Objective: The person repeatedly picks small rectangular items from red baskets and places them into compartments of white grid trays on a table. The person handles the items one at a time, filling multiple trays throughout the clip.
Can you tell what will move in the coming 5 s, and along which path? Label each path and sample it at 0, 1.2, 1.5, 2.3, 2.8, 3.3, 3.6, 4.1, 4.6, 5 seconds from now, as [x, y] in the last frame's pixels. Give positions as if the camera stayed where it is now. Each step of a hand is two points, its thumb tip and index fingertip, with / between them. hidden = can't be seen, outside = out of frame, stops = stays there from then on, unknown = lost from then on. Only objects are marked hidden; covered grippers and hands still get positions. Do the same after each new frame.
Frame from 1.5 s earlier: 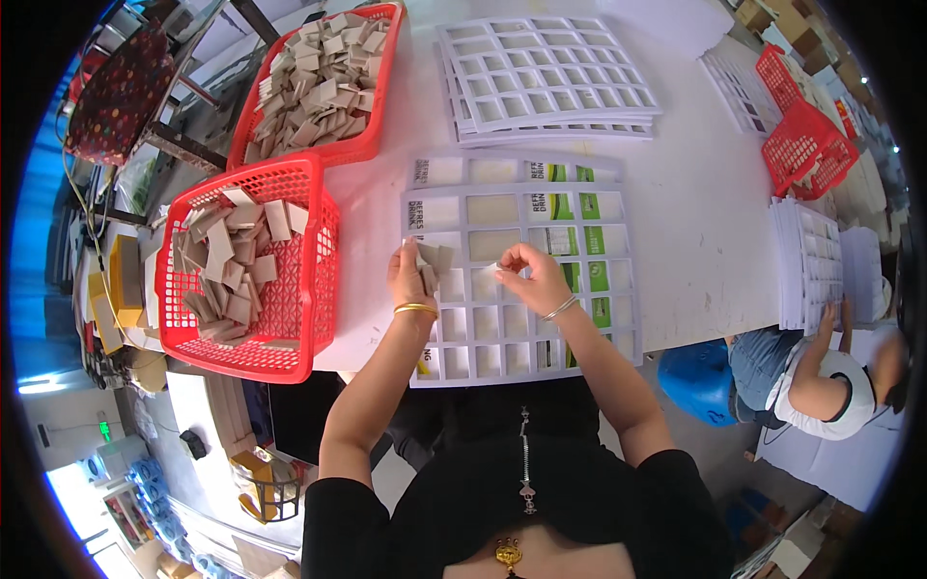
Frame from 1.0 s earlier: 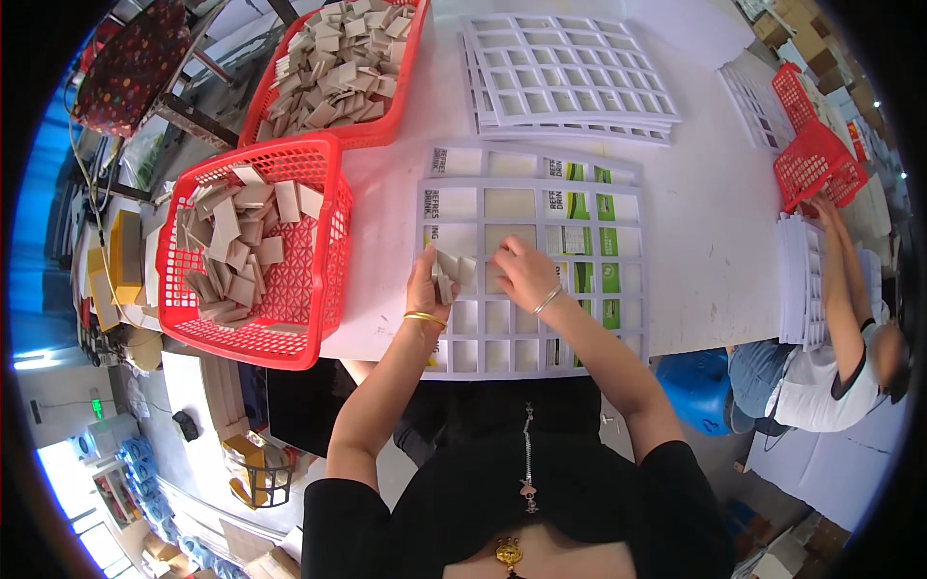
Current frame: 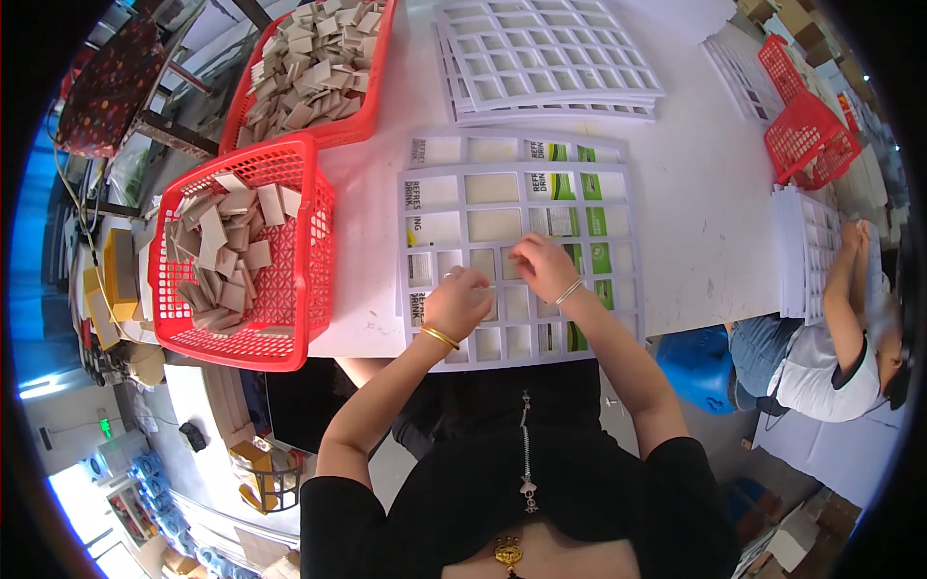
white grid tray with green print: [519, 263] [519, 263] [519, 263] [519, 263] [519, 263] [531, 260] [651, 239] [729, 267] stops
small beige tile: [482, 262] [482, 262] [482, 262] [482, 262] [482, 262] [494, 262] [632, 239] hidden hidden hidden
small beige tile: [510, 263] [512, 260] [512, 260] [512, 260] [512, 260] [525, 261] [657, 242] hidden hidden hidden
small beige tile: hidden [474, 289] [478, 277] [514, 302] [515, 302] [524, 303] [651, 284] hidden hidden hidden
small beige tile: [482, 300] [484, 304] [485, 305] [485, 305] [485, 305] [491, 305] [623, 281] hidden hidden hidden
left hand: [488, 297]/[482, 283] [456, 267]/[469, 275] [444, 259]/[458, 269] [451, 285]/[456, 268] [405, 310]/[397, 293] [400, 302]/[395, 294] [536, 283]/[535, 258] [487, 237]/[498, 244] [260, 217]/[250, 213] [309, 192]/[264, 205]
right hand: [519, 265]/[516, 259] [474, 309]/[478, 282] [495, 287]/[497, 268] [517, 300]/[517, 296] [626, 255]/[651, 233] [646, 271]/[651, 266] [751, 267]/[749, 266] [618, 244]/[625, 217] [542, 262]/[539, 244] [576, 269]/[575, 256]

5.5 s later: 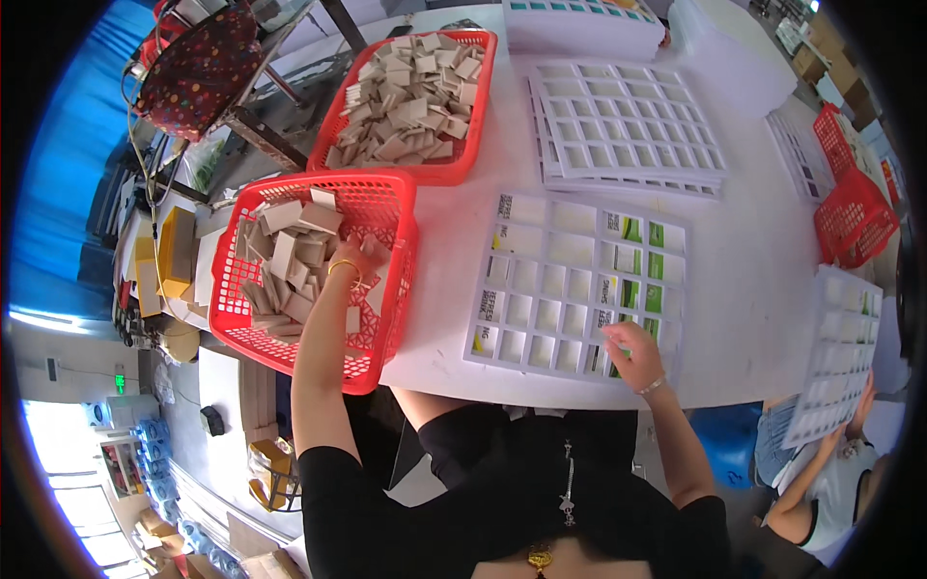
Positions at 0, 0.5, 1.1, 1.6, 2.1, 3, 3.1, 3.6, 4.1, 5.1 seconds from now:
white grid tray with green print: [578, 285] [578, 285] [578, 285] [583, 287] [577, 320] stops
large beige rectangular tile: hidden hidden [307, 214] [530, 260] [537, 292] [565, 246] [564, 246] [561, 247] stops
large beige rectangular tile: hidden hidden [270, 241] [470, 255] [490, 281] [632, 297] [636, 302] [619, 280] [565, 284] hidden
left hand: [378, 266]/[357, 236] [368, 298]/[367, 259] [310, 235]/[293, 225] [509, 272]/[491, 258] [518, 300]/[500, 287] [549, 260]/[557, 222] [549, 260]/[562, 223] [538, 270]/[570, 260] [526, 224]/[530, 217] [532, 291]/[536, 282]
right hand: [608, 346]/[609, 334] [544, 373]/[546, 339] [513, 378]/[512, 331] [509, 371]/[505, 326] [524, 391]/[534, 355] [659, 299]/[655, 296] [662, 304]/[658, 301] [632, 291]/[641, 278] [585, 281]/[588, 270] [567, 288]/[569, 282]

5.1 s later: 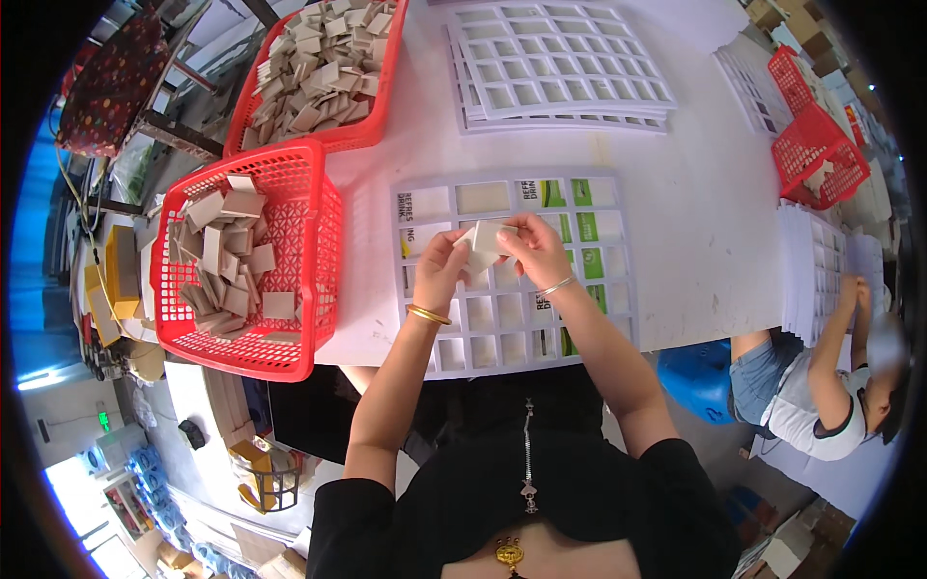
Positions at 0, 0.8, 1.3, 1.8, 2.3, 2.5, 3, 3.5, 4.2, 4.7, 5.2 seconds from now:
small beige tile: [490, 239] [504, 273] stops
small beige tile: [472, 255] [474, 272] stops
small beige tile: hidden hidden hidden hidden hidden hidden hidden hidden [511, 205] [514, 288] [510, 309]
small beige tile: hidden hidden hidden hidden hidden hidden hidden hidden [496, 185] [482, 264] [474, 311]
left hand: [463, 243]/[468, 233] [469, 276]/[476, 269] [471, 283]/[478, 277] [470, 284]/[479, 276] [468, 286]/[479, 278] [461, 278]/[475, 269] [356, 80]/[339, 67] [345, 95]/[343, 72] [508, 204]/[511, 200] [467, 269]/[468, 265] [464, 303]/[462, 298]
right hand: [500, 236]/[503, 229] [509, 265]/[506, 254] [497, 291]/[498, 276] [503, 290]/[500, 269] [507, 290]/[505, 277] [512, 291]/[503, 274] [517, 297]/[510, 285] [519, 299]/[513, 289] [518, 201]/[519, 179] [527, 289]/[532, 275] [518, 304]/[514, 295]

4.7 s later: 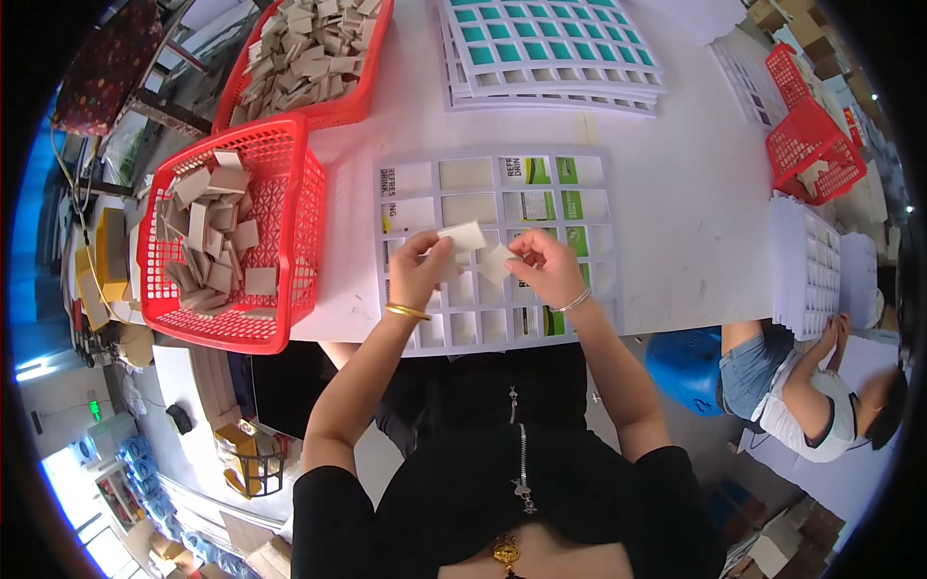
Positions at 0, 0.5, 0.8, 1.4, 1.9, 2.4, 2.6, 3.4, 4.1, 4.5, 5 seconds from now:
white grid tray with green print: [497, 249] [497, 249] [497, 249] [497, 249] [585, 257] [726, 222] stops
stack of white grid trays: [547, 43] [547, 43] [547, 43] [547, 43] [547, 43] [547, 43] [547, 43] [519, 116] [505, 210] stops
large beige rectangular tile: [466, 174] [466, 174] [466, 174] [466, 174] [575, 181] [721, 170] stops
large beige rectangular tile: [468, 207] [468, 207] [468, 207] [468, 207] [576, 217] [724, 196] stops
small beige tile: [488, 246] [488, 246] [488, 246] [488, 246] [591, 257] hidden hidden hidden hidden hidden hidden
small beige tile: [457, 249] [457, 249] [457, 249] [457, 249] [564, 254] hidden hidden hidden hidden hidden hidden
small beige tile: [495, 263] [492, 285] [492, 286] [492, 286] [590, 296] hidden hidden hidden hidden hidden hidden
small beige tile: [462, 237] [454, 287] [461, 289] [460, 289] [562, 293] hidden hidden hidden hidden hidden hidden
small beige tile: hidden hidden hidden hidden hidden hidden hidden hidden [438, 324] [497, 224] [473, 178]
left hand: [448, 243]/[449, 240] [445, 279]/[444, 274] [457, 277]/[457, 272] [359, 288]/[357, 272] [473, 295]/[479, 268] [500, 182]/[495, 160] [440, 156]/[424, 131] [393, 247]/[377, 226] [414, 306]/[409, 294] [371, 280]/[364, 263] [271, 307]/[274, 272]
right hand: [508, 265]/[514, 251] [501, 281]/[496, 272] [500, 287]/[496, 272] [510, 278]/[511, 248] [695, 274]/[706, 271] [717, 203]/[742, 192] [659, 156]/[677, 142] [633, 233]/[638, 216] [574, 302]/[579, 273] [513, 221]/[520, 199] [485, 170]/[477, 157]

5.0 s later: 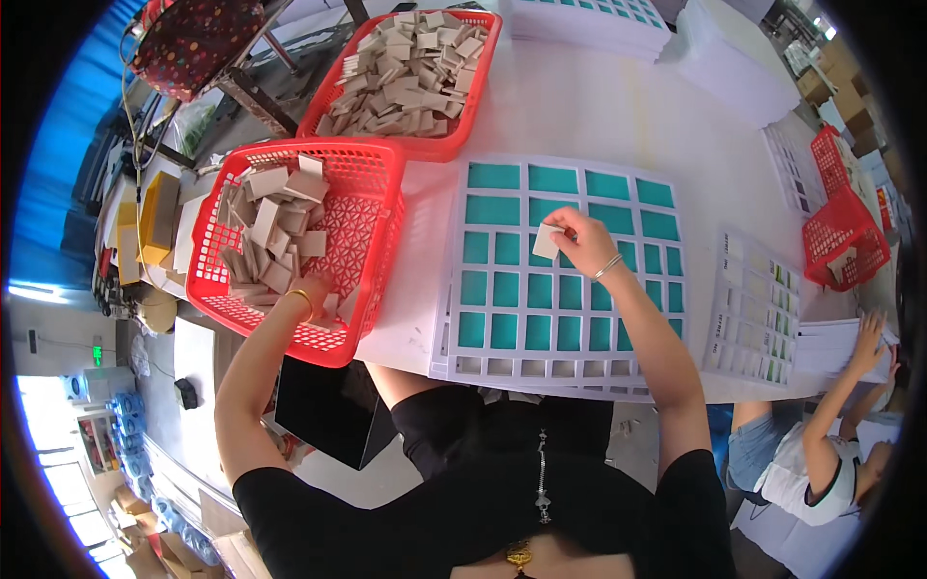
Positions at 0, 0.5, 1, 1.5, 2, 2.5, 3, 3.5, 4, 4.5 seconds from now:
large beige rectangular tile: hidden hidden hidden [356, 233] [514, 203] [556, 182] stops
large beige rectangular tile: hidden hidden hidden [370, 218] [642, 202] [653, 226] [608, 209] [564, 215] [552, 213] [552, 215]
left hand: [320, 316]/[329, 284] [337, 293]/[330, 289] [347, 289]/[346, 268] [372, 248]/[339, 183] [526, 217]/[515, 182] [572, 202]/[580, 167] [549, 186]/[563, 163] [517, 191]/[540, 193] [533, 219]/[547, 193] [413, 124]/[424, 86]
right hand: [557, 235]/[552, 222] [543, 244]/[538, 236] [545, 262]/[545, 264] [511, 258]/[514, 234] [654, 224]/[660, 210] [664, 248]/[669, 234] [625, 225]/[630, 209] [582, 216]/[583, 204] [559, 228]/[559, 225] [557, 240]/[556, 232]

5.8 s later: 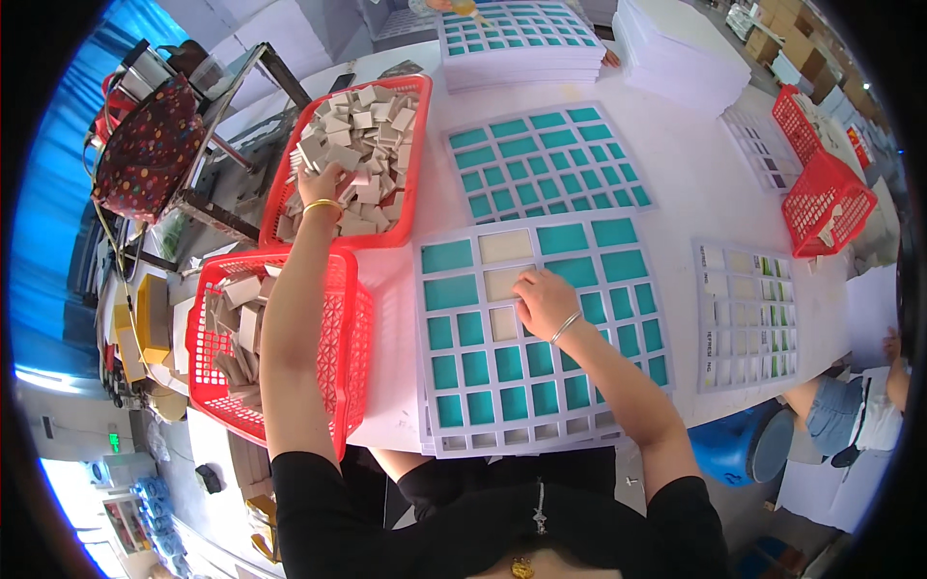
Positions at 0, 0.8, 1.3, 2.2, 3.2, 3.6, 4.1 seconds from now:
small beige tile: hidden [517, 285] [539, 311] [531, 314] stops
small beige tile: hidden [495, 256] [455, 308] [555, 316] [538, 354] stops
small beige tile: hidden [483, 266] [443, 322] [497, 360] [508, 359] stops
left hand: [340, 163]/[321, 152] [494, 265]/[501, 253] [463, 316]/[459, 305] [513, 377]/[504, 345] [477, 347]/[464, 341] [503, 376]/[522, 363] [482, 370]/[494, 347]
right hand: [524, 302]/[520, 293] [528, 286]/[531, 273] [549, 302]/[544, 292] [562, 314]/[565, 300] [546, 349]/[539, 341] [549, 358]/[543, 356] [553, 371]/[538, 362]

